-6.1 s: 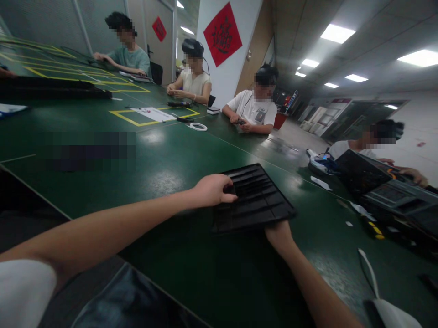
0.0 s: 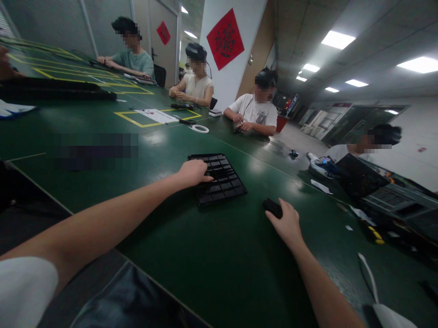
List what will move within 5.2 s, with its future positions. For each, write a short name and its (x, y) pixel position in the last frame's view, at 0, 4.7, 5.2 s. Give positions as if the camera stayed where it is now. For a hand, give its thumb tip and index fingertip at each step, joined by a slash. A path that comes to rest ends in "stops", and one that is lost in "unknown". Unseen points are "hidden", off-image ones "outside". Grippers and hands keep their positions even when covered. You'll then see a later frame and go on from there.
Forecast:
black compartment tray: (216, 179) (262, 216) (265, 213)
left hand: (214, 178)/(204, 174) (247, 218)/(244, 203) (248, 208)/(242, 203)

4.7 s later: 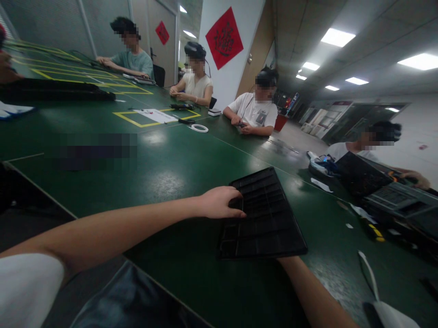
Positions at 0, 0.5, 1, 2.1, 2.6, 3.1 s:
black compartment tray: (261, 214) (264, 211) (232, 162) (245, 183) (260, 213) (216, 165)
small black handheld device: hidden hidden (254, 209) (258, 212) (280, 206) (296, 201)
left hand: (246, 216)/(243, 201) (247, 207)/(241, 202) (228, 165)/(232, 177) (241, 191)/(237, 191) (245, 215)/(243, 200) (210, 167)/(205, 161)

